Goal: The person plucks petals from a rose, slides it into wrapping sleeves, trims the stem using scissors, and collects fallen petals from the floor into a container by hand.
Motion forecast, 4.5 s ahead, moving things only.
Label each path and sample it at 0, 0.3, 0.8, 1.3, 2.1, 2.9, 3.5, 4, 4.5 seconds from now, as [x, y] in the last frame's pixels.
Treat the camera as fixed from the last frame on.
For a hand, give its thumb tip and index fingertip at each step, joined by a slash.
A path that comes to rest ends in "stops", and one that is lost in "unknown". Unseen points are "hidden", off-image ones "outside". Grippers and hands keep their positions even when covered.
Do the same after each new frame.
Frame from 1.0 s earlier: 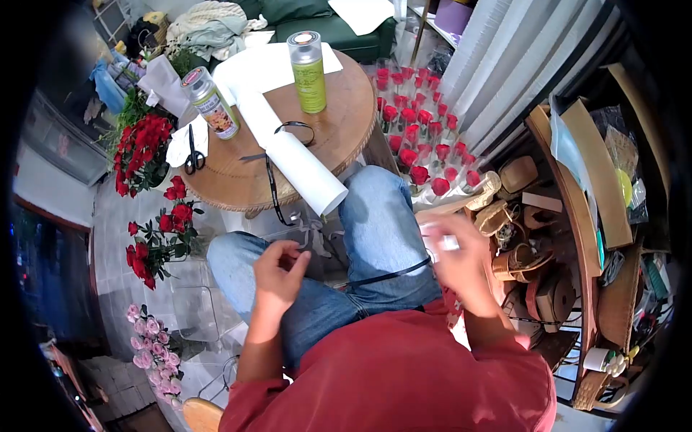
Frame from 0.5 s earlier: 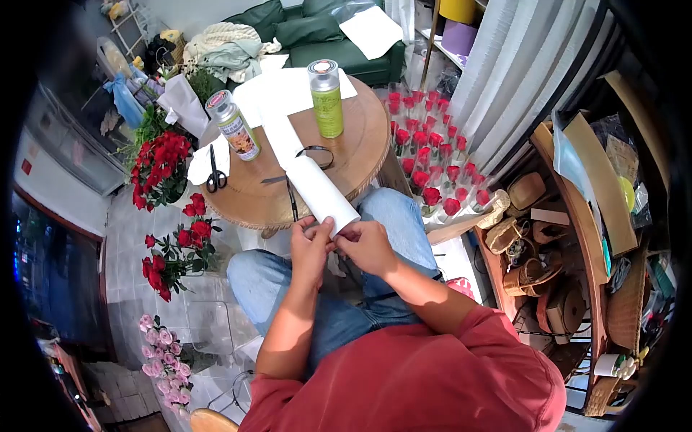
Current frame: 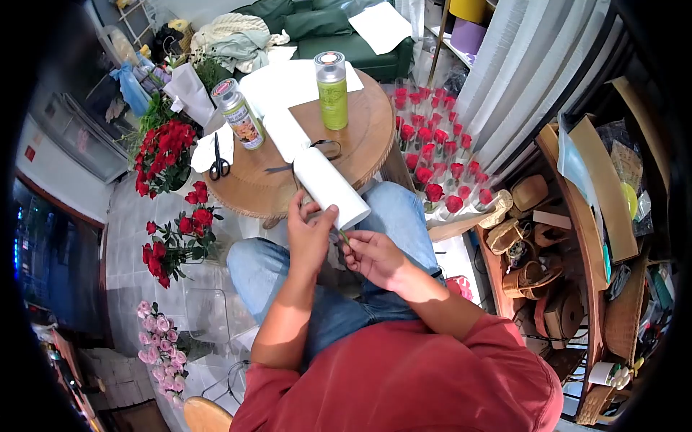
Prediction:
left hand: [336, 210]/[308, 193] [327, 226]/[302, 195] [301, 228]/[295, 214] [266, 291]/[258, 283] [187, 325]/[184, 323] [234, 325]/[237, 323] [223, 316]/[221, 310] [207, 315]/[206, 313] [229, 317]/[227, 311]
right hand: [352, 240]/[341, 237] [340, 235]/[329, 232] [331, 235]/[323, 233] [326, 252]/[319, 254] [295, 309]/[304, 317] [207, 257]/[208, 251] [207, 147]/[212, 142] [200, 134]/[201, 130] [156, 252]/[157, 251]

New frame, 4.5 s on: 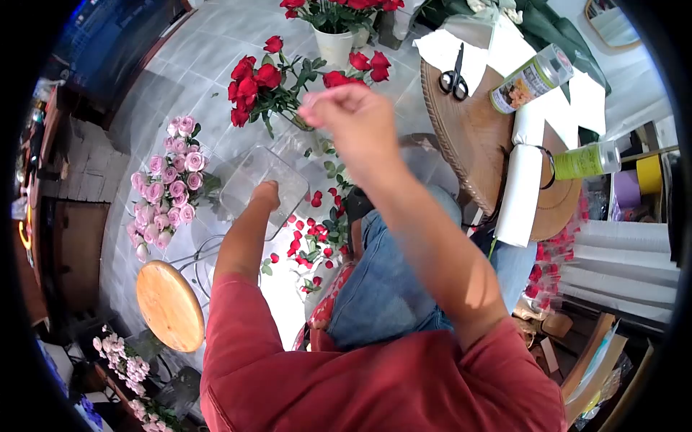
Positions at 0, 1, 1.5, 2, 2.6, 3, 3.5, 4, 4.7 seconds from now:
left hand: [272, 198]/[272, 190] [285, 206]/[282, 198] [287, 205]/[282, 197] [275, 205]/[269, 204] [277, 212]/[271, 210] [277, 213]/[271, 207] [272, 213]/[262, 199] [274, 217]/[265, 194] [276, 224]/[261, 206]
right hand: [317, 98]/[316, 97] [299, 152]/[304, 152] [302, 159]/[305, 158] [278, 192]/[278, 186] [276, 205]/[270, 197] [275, 203]/[267, 194] [270, 199]/[261, 189] [271, 198]/[262, 187] [270, 204]/[257, 197]

